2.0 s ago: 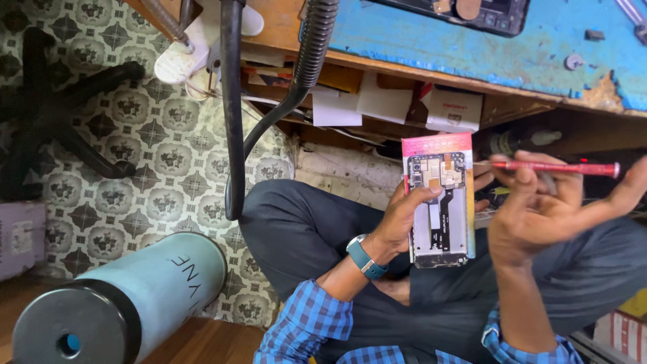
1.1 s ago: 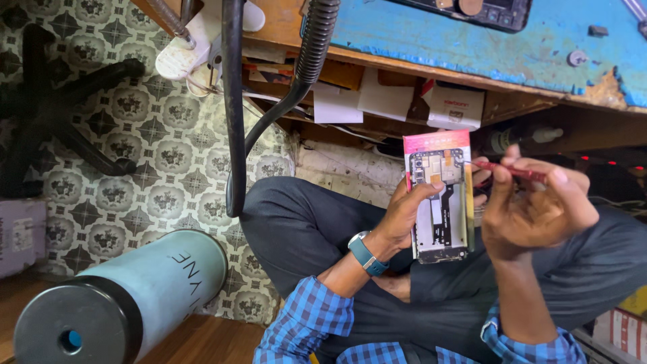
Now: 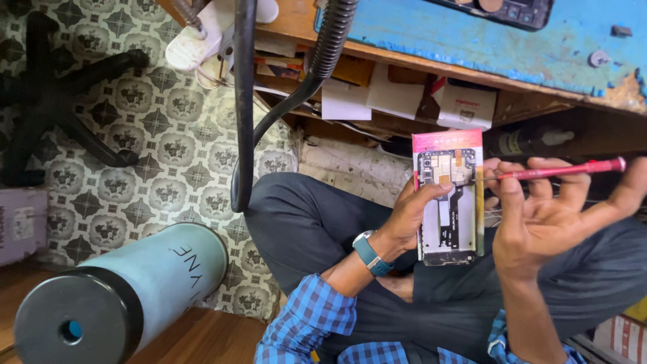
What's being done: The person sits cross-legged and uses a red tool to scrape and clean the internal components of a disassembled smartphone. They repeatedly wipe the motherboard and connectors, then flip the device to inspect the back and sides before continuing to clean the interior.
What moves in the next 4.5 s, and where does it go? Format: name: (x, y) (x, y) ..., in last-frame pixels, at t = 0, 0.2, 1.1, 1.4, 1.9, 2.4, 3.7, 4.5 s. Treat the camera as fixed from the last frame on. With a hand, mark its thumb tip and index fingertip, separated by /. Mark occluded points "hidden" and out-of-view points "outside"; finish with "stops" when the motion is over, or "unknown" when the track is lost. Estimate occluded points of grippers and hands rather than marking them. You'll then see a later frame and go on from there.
red precision screwdriver: (556, 171) (581, 171) (605, 138) (550, 158) (530, 163) (513, 171) (522, 156) outside
left hand: (450, 184)/(465, 169) (450, 187)/(476, 152) (454, 189)/(479, 155) (447, 190)/(459, 174) (448, 191)/(458, 175) (448, 189)/(463, 170) (448, 192)/(460, 174) (452, 191)/(475, 154)
right hand: (513, 182)/(615, 176) (548, 170)/(614, 157) (581, 141)/outside (520, 165)/(622, 164) (504, 168)/(573, 162) (491, 174)/(551, 176) (499, 165)/(560, 149) outside

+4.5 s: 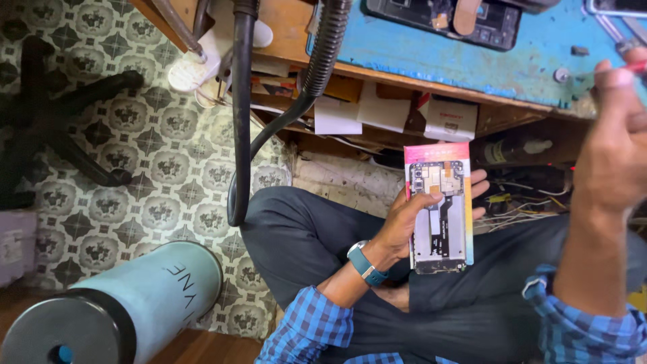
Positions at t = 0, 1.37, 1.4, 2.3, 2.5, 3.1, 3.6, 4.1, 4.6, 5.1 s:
red precision screwdriver: (635, 68) (480, 170) (480, 171) (443, 181) (441, 186) (454, 174) (454, 177) (443, 175) (461, 172) (514, 169)
opened smartphone frame: (438, 216) (437, 221) (437, 221) (440, 229) (442, 228) (445, 223) stops
left hand: (441, 197)/(462, 161) (440, 200)/(448, 186) (440, 199)/(449, 186) (439, 204)/(446, 170) (440, 202)/(443, 157) (446, 200)/(451, 174) (436, 201)/(449, 180) (414, 175)/(450, 194) (421, 175)/(447, 181) (418, 175)/(447, 170)
right hand: (618, 77)/(621, 65) (458, 175)/(522, 158) (458, 176)/(521, 159) (440, 185)/(467, 170) (440, 186)/(447, 168) (447, 180)/(482, 164) (453, 176)/(483, 164) (451, 171)/(462, 159) (452, 178)/(493, 158) (489, 185)/(580, 168)

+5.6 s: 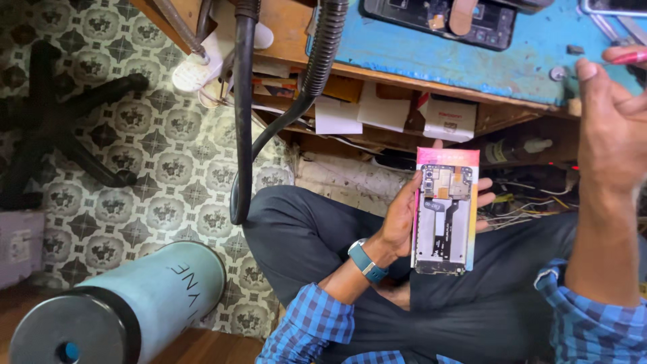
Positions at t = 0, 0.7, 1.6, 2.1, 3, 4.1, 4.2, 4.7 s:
red precision screwdriver: (629, 58) (600, 166) (464, 201) (440, 203) (428, 201) (460, 209) (458, 214) (456, 218)
phone motherboard: (448, 182) (441, 180) (441, 182) (440, 180) (434, 183) (441, 182) stops
left hand: (418, 167)/(472, 164) (414, 164)/(467, 165) (411, 180)/(448, 180) (414, 179)/(446, 177) (418, 175)/(452, 184) (435, 218)/(446, 188) stops
right hand: (589, 76)/(598, 68) (558, 185)/(563, 156) (462, 205)/(464, 194) (443, 206)/(440, 194) (443, 206)/(450, 194) (464, 207)/(459, 195) (465, 210)/(456, 196) (472, 208)/(455, 196)

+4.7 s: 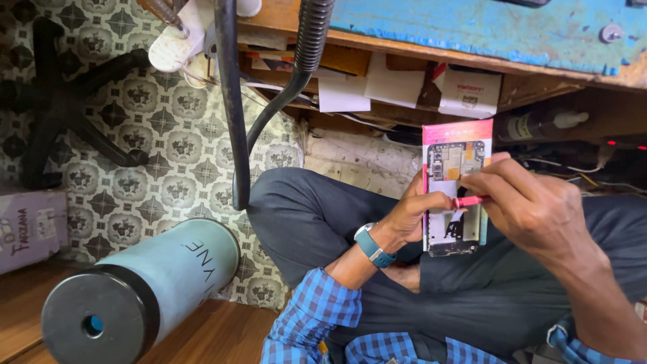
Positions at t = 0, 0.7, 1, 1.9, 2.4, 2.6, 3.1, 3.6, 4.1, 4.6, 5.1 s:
red precision screwdriver: (470, 201) (468, 184) (475, 182) (467, 219) (476, 191) (475, 192) (466, 217) (498, 206) (469, 176) (487, 188) (537, 193)
opened smartphone frame: (455, 199) (456, 200) (452, 199) (451, 201) (456, 195) (458, 187) (456, 185) (456, 187) (459, 194) stops
pink multicolored flat box: (456, 185) (457, 187) (453, 185) (452, 183) (454, 181) (454, 175) (451, 172) (452, 176) (458, 180) stops
phone motherboard: (456, 160) (456, 163) (452, 160) (453, 163) (455, 156) (456, 149) (454, 147) (457, 151) (458, 157) (471, 160) (500, 162)
left hand: (449, 201)/(461, 171) (456, 204)/(467, 174) (449, 195)/(459, 168) (453, 200)/(483, 148) (450, 191)/(471, 161) (454, 175)/(470, 154) (456, 175)/(474, 140) (454, 186)/(462, 160) (458, 194)/(463, 170) (462, 191)/(466, 175) (457, 193)/(464, 165)
right hand: (489, 190)/(470, 177) (480, 189)/(478, 174) (482, 186)/(485, 170) (483, 198)/(473, 189) (478, 182)/(478, 171) (484, 179)/(480, 170) (475, 201)/(469, 181) (494, 190)/(490, 166) (469, 185)/(460, 143) (472, 181)/(480, 141) (498, 177)/(555, 131)

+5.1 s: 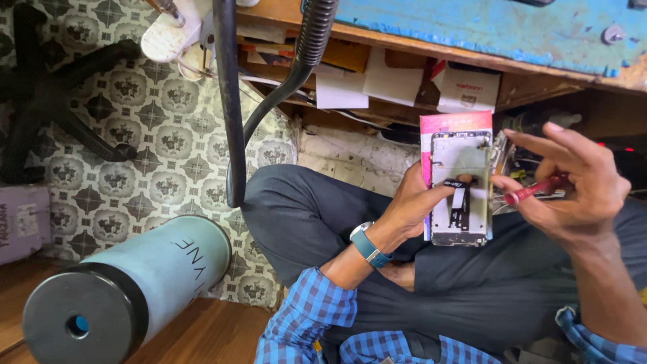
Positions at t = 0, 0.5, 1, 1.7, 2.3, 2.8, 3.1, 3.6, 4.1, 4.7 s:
red precision screwdriver: (536, 189) (466, 240) (452, 249) (428, 250) (422, 263) (493, 232) (460, 236) (455, 258) (450, 255) (441, 255)
opened smartphone frame: (461, 189) (436, 227) (400, 260) (394, 256) (405, 243) (405, 248) (403, 250) (406, 240) (403, 237) (397, 240)
pink multicolored flat box: (457, 176) (433, 212) (394, 246) (388, 243) (398, 230) (400, 235) (398, 239) (399, 228) (395, 225) (389, 229)
phone motherboard: (498, 158) (452, 204) (424, 226) (417, 224) (410, 232) (412, 233) (413, 235) (407, 255) (403, 240) (400, 241)
left hand: (455, 190)/(462, 162) (428, 222)/(435, 196) (396, 256)/(396, 237) (384, 247)/(389, 233) (391, 224)/(409, 216) (392, 230)/(402, 217) (392, 235)/(401, 223) (390, 224)/(408, 210) (382, 219)/(405, 213) (376, 220)/(399, 216)
right hand: (496, 174)/(554, 127) (452, 229)/(483, 190) (434, 246)/(428, 218) (425, 242)/(422, 215) (415, 258)/(421, 229) (470, 228)/(471, 213) (436, 243)/(438, 230) (432, 264)/(434, 256) (426, 253)/(433, 237) (419, 258)/(424, 234)

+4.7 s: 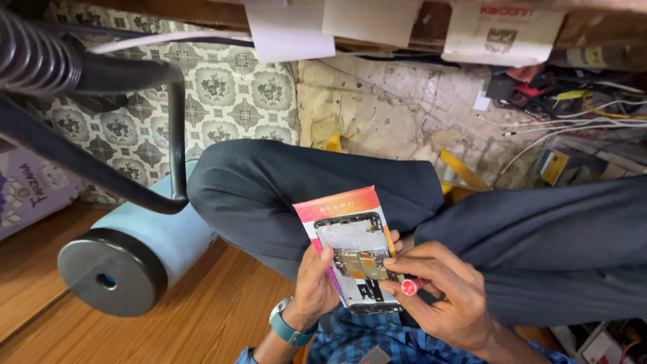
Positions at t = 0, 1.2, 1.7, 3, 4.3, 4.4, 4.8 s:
red precision screwdriver: (412, 286) (401, 291) (401, 296) (447, 273) (398, 316) (391, 295) (383, 265)
opened smartphone frame: (359, 263) (352, 267) (354, 264) (362, 273) (341, 300) (347, 303) (350, 275)
pink multicolored flat box: (350, 248) (342, 251) (344, 247) (354, 256) (335, 290) (342, 292) (346, 264)
phone motherboard: (362, 265) (353, 269) (355, 270) (381, 263) (347, 315) (351, 318) (348, 289)
left hand: (326, 244)/(370, 219) (320, 250)/(362, 222) (319, 245)/(364, 220) (324, 254)/(367, 214) (301, 286)/(324, 266) (302, 283)/(325, 270) (274, 341)/(250, 331)
right hand: (386, 284)/(391, 259) (378, 286)/(385, 261) (382, 288)/(388, 267) (408, 277)/(416, 265) (371, 313)/(380, 289) (369, 298)/(375, 272) (361, 275)/(369, 246)

